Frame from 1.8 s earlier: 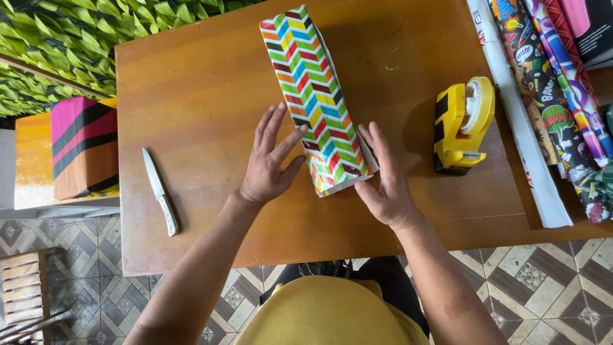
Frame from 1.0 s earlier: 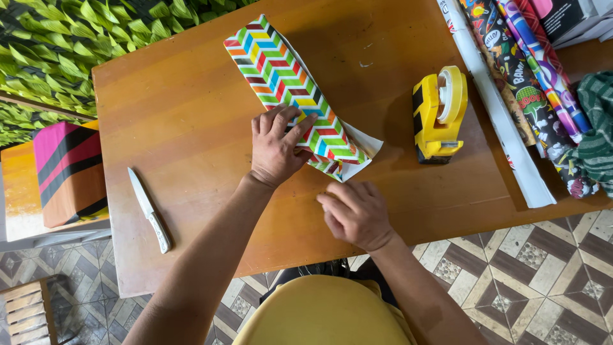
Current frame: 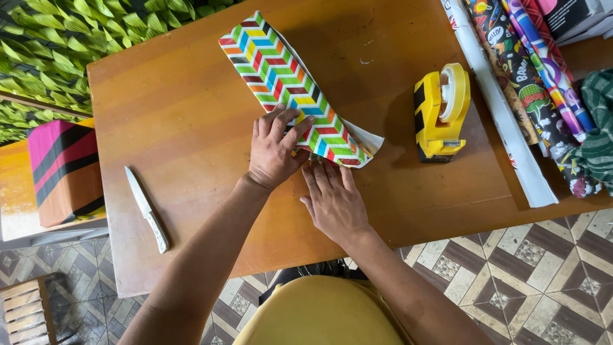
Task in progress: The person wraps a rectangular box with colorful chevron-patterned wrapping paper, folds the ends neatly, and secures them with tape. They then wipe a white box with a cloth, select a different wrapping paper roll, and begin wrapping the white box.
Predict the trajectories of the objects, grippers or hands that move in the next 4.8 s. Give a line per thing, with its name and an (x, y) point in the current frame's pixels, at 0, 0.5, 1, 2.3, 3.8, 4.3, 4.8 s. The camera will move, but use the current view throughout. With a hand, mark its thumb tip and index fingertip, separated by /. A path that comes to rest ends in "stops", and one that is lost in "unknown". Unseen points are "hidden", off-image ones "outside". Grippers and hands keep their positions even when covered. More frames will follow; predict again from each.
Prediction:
left hand: (307, 148)/(312, 119) (308, 153)/(310, 120) (304, 152)/(313, 121) (306, 148)/(307, 118) (320, 146)/(327, 114) (335, 165)/(336, 120) (322, 150)/(337, 120)
right hand: (302, 196)/(308, 161) (308, 194)/(314, 158) (307, 186)/(318, 148) (312, 182)/(316, 147) (332, 165)/(349, 138) (371, 155)/(366, 125) (354, 153)/(346, 133)

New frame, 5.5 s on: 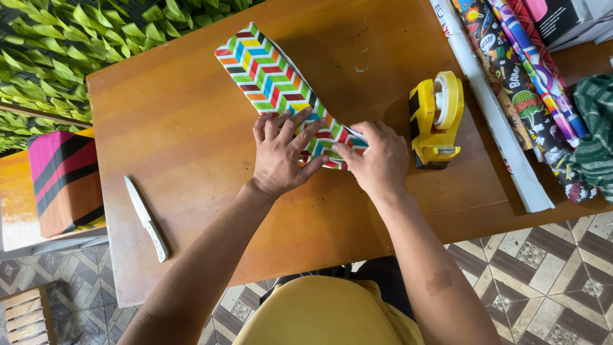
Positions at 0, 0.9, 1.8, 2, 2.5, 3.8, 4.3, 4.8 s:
left hand: (325, 156)/(323, 122) (319, 143)/(324, 118) (321, 140)/(325, 116) (320, 139)/(323, 116) (320, 137)/(324, 115) (308, 147)/(322, 115) (306, 148)/(321, 115) (322, 151)/(322, 116)
right hand: (333, 145)/(353, 131) (328, 146)/(344, 137) (328, 149)/(337, 139) (333, 137)/(344, 137) (318, 174)/(332, 138) (324, 170)/(345, 140) (332, 165)/(341, 144) (325, 155)/(332, 145)

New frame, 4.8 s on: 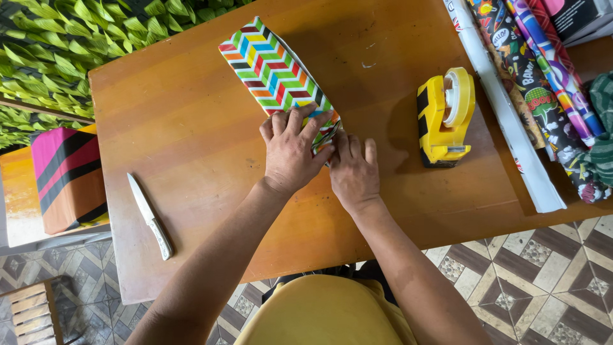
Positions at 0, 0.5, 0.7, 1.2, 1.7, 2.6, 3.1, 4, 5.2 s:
left hand: (327, 149)/(327, 115) (323, 139)/(330, 113) (323, 139)/(330, 114) (319, 144)/(323, 123) (320, 149)/(323, 125) (321, 148)/(323, 127) stops
right hand: (330, 154)/(338, 143) (333, 162)/(332, 139) (341, 177)/(332, 146) (337, 170)/(331, 145) (340, 169)/(329, 158) (335, 170)/(336, 154) (338, 170)/(336, 158) (341, 177)/(333, 163) (330, 158)/(335, 156)

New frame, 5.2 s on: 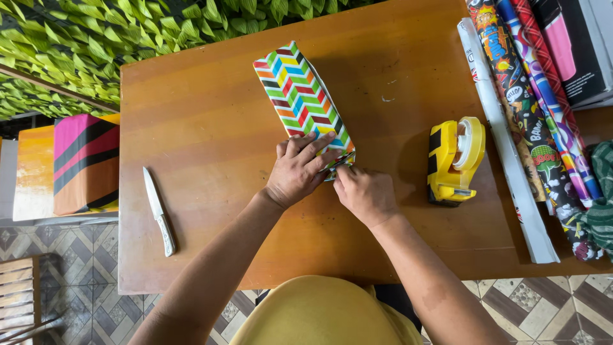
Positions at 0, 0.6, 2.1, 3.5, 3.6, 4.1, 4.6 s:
left hand: (329, 174)/(337, 153) (326, 172)/(336, 153) (325, 174)/(327, 149) (318, 182)/(303, 173) (323, 177)/(309, 179) (313, 178)/(313, 169) (323, 174)/(314, 131)
right hand: (338, 179)/(343, 178) (345, 177)/(343, 174) (337, 172)/(334, 156) (332, 163)/(343, 160) (334, 159)/(339, 159) (330, 160)/(330, 145) (325, 158)/(327, 137)

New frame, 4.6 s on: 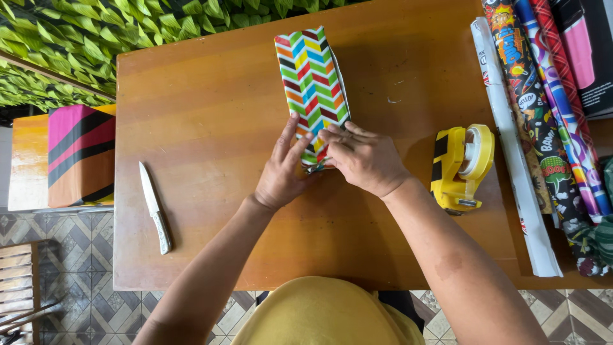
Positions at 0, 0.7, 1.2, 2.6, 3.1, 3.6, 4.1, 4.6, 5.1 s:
box wrapped in colorful chevron paper: (312, 97) (312, 157) (300, 179) (295, 198) (304, 196) (311, 184) (302, 188) (308, 173) (324, 154)
left hand: (322, 174)/(313, 129) (260, 162)/(271, 124) (267, 155)/(264, 149) (253, 166)/(256, 180) (342, 234)/(299, 194) (312, 248)/(291, 203) (288, 232)/(290, 217) (330, 228)/(291, 168) (331, 196)/(318, 140)
right hand: (324, 158)/(326, 136) (320, 119)/(339, 118) (309, 160)/(295, 131) (307, 178)/(284, 147) (323, 172)/(297, 142) (323, 231)/(307, 207) (304, 242)/(288, 229) (307, 227)/(295, 211) (314, 196)/(315, 169)

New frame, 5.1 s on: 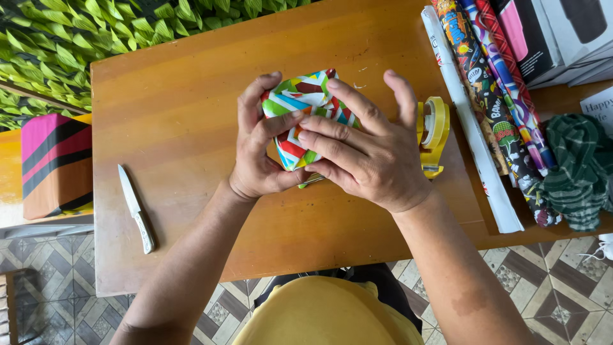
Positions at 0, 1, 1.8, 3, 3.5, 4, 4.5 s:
box wrapped in colorful chevron paper: (306, 125) (308, 124) (313, 122) (312, 148) (312, 148) (308, 149) (311, 159)
left hand: (318, 168)/(300, 114) (317, 164)/(293, 119) (324, 159)/(298, 116) (325, 183)/(338, 190) (329, 187)/(340, 196) (332, 191)/(339, 201) (328, 198)/(339, 197)
right hand: (301, 164)/(299, 136) (443, 149)/(440, 158) (440, 178)/(438, 186) (349, 202)/(344, 203) (348, 198)/(348, 203) (343, 195)/(352, 211) (345, 201)/(358, 160)

